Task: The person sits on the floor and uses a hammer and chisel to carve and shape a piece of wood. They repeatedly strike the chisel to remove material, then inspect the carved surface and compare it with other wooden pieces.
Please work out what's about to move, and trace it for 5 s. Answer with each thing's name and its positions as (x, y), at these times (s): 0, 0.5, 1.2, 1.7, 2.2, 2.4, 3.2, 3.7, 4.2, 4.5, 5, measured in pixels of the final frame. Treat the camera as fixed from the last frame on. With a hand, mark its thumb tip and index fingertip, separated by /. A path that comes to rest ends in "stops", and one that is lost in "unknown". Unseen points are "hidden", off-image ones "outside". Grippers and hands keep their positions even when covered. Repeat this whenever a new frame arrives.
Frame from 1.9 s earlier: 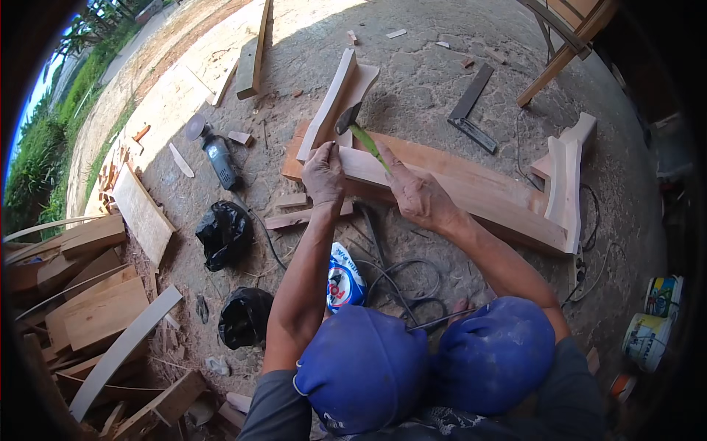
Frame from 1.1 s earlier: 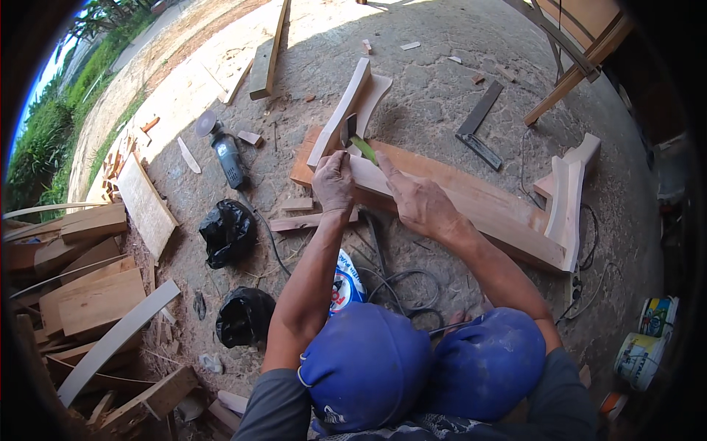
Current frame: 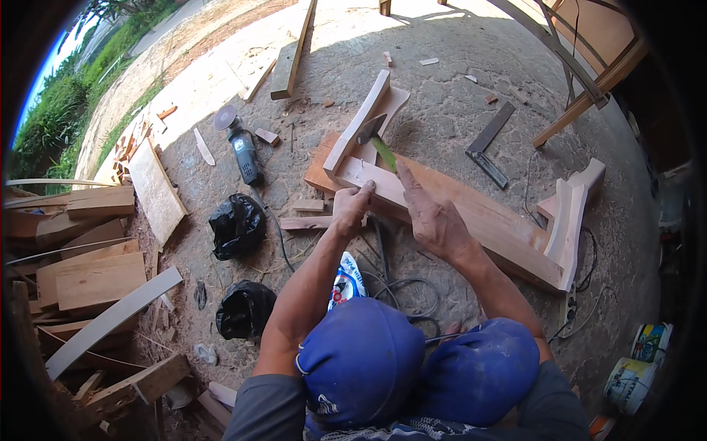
hammer with green handle: (379, 144) (441, 91) (393, 115) (378, 148) (365, 152) (384, 145) (390, 142) (388, 144) (386, 143) (363, 165) (353, 151)
wooden frame with curved legs: (464, 220) (429, 204) (468, 222) (464, 220) (458, 220) stops
left hand: (371, 181)/(368, 206) (372, 182)/(371, 208) (371, 184)/(368, 209) (376, 182)/(375, 207) (371, 182)/(370, 201) (351, 194)/(359, 199) (336, 184)/(336, 178) (339, 173)/(342, 172) (343, 170)/(341, 171) stops
right hand: (414, 200)/(407, 161) (430, 176)/(443, 125) (410, 190)/(411, 143) (408, 196)/(400, 158) (396, 192)/(385, 161) (397, 185)/(396, 154) (402, 185)/(405, 151) (400, 186)/(403, 151) (399, 186)/(402, 151) (395, 208)/(386, 173) (393, 206)/(382, 168)

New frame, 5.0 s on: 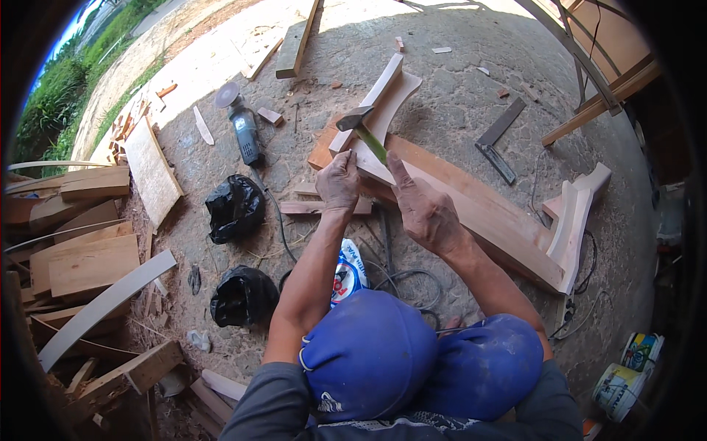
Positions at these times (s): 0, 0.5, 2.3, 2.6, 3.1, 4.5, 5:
hammer with green handle: (366, 135) (396, 141) (345, 139) (364, 158) (374, 133) (416, 125) (417, 126)
left hand: (354, 154)/(350, 154) (368, 173)/(332, 174) (374, 171)/(340, 173) (376, 164)/(339, 168) (375, 164)/(338, 166) (232, 215)/(230, 212) (212, 204)/(211, 212)
right hand: (404, 194)/(395, 154) (414, 183)/(415, 152) (402, 200)/(388, 162) (405, 196)/(396, 163) (405, 178)/(393, 150) (422, 171)/(429, 140) (423, 170)/(432, 139)

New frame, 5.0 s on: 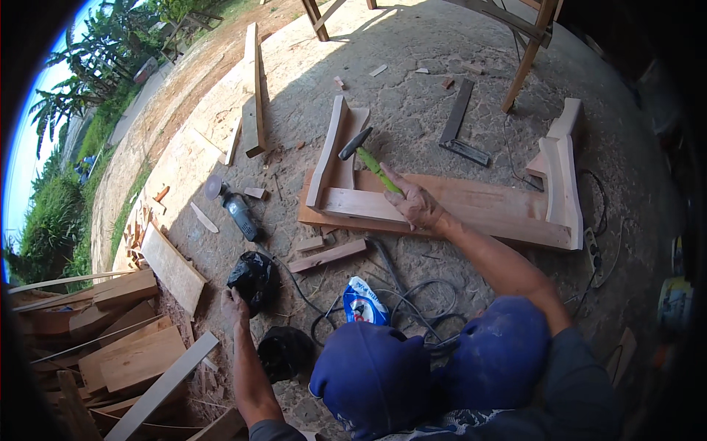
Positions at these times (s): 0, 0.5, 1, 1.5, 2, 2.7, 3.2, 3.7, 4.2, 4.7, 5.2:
hammer with green handle: (368, 160) (358, 162) (368, 161) (371, 160) (363, 160) (349, 180) (332, 185) (334, 181) (336, 190) (315, 184) (292, 153)
left hand: (234, 288)/(236, 295) (227, 301)/(224, 304) (310, 214)/(311, 212) (316, 201)/(318, 198) (321, 196)/(320, 194) (326, 193)/(324, 193) (331, 193)/(330, 192) (344, 203)/(344, 216) (349, 201)/(360, 224) stops
right hand: (388, 196)/(386, 164) (381, 196)/(380, 166) (389, 194)/(385, 168) (390, 195)/(387, 169) (386, 197)/(382, 169) (384, 213)/(373, 180) (376, 211)/(357, 185) (375, 214)/(362, 184) (374, 204)/(355, 176) (365, 207)/(346, 177) (358, 202)/(340, 159)

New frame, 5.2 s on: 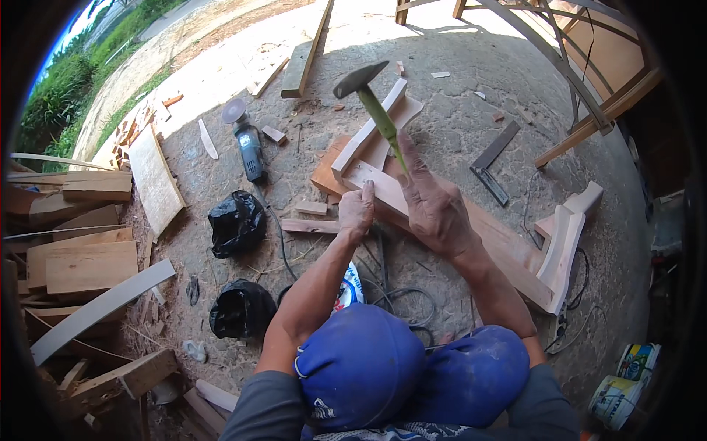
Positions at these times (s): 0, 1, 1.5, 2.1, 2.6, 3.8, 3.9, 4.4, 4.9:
hammer with green handle: (373, 106) (428, 170) (426, 166) (426, 168) (426, 166) (424, 169) (423, 168) (422, 168) (388, 160)
left hand: (375, 182)/(375, 205) (354, 186)/(359, 199) (365, 250)/(367, 246) (363, 252)/(371, 247) (347, 241)/(354, 234) (356, 176)/(356, 175) stops
right hand: (412, 186)/(421, 137) (435, 212)/(439, 187) (432, 209)/(439, 181) (430, 208)/(436, 179) (429, 207)/(435, 180) (429, 209)/(437, 182) (428, 209)/(436, 183) (429, 210)/(435, 185) (406, 211)/(409, 177)

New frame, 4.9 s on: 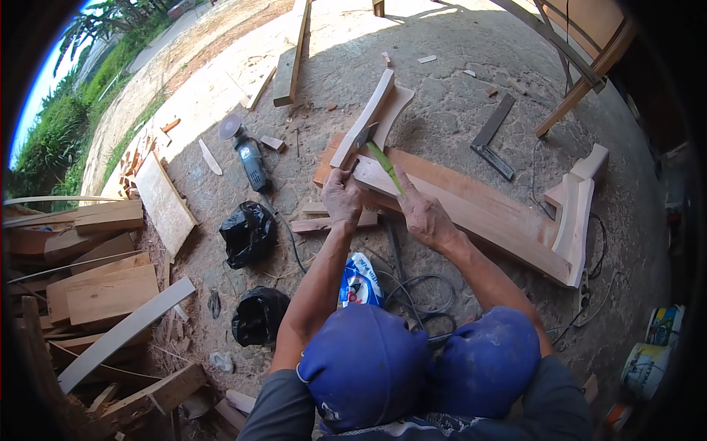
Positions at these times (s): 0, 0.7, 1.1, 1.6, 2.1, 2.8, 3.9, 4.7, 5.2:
hammer with green handle: (377, 152) (424, 123) (401, 135) (401, 140) (386, 159) (393, 113) (411, 135) (378, 136) (372, 144)
right hand: (403, 199)/(400, 165) (414, 187)/(421, 147) (417, 185)/(417, 154) (419, 184)/(419, 153) (412, 205)/(408, 173) (426, 182)/(429, 139) (428, 182)/(431, 150) (419, 203)/(418, 163) (406, 199)/(395, 170)

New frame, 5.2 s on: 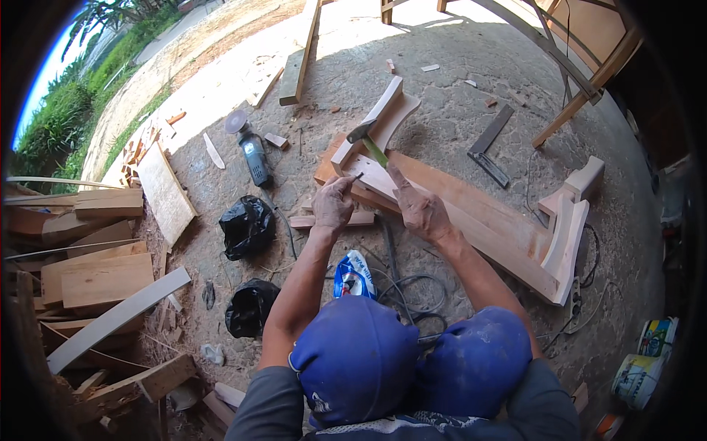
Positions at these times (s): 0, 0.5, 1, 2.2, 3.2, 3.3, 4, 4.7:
hammer with green handle: (370, 146) (393, 143) (383, 150) (345, 140) (436, 284) stops
wooden frame with curved legs: (461, 227) (461, 227) (461, 227) (461, 227) (471, 230) (477, 221) (587, 168) (545, 149)
small thin metal chisel: (358, 176) (345, 175) (344, 173) (348, 171) (311, 205) (314, 185) hidden hidden
left hand: (348, 185)/(352, 179) (338, 184)/(342, 177) (340, 183)/(343, 175) (345, 184)/(348, 175) (317, 217)/(310, 200) (325, 203)/(314, 180) (373, 34)/(372, 1) (399, 86)/(415, 60)
right hand: (401, 200)/(391, 171) (406, 187)/(410, 156) (402, 198)/(403, 168) (402, 196)/(382, 156) (471, 249)/(471, 209) (481, 243)/(477, 199) (545, 168)/(535, 139) (522, 161)/(522, 124)

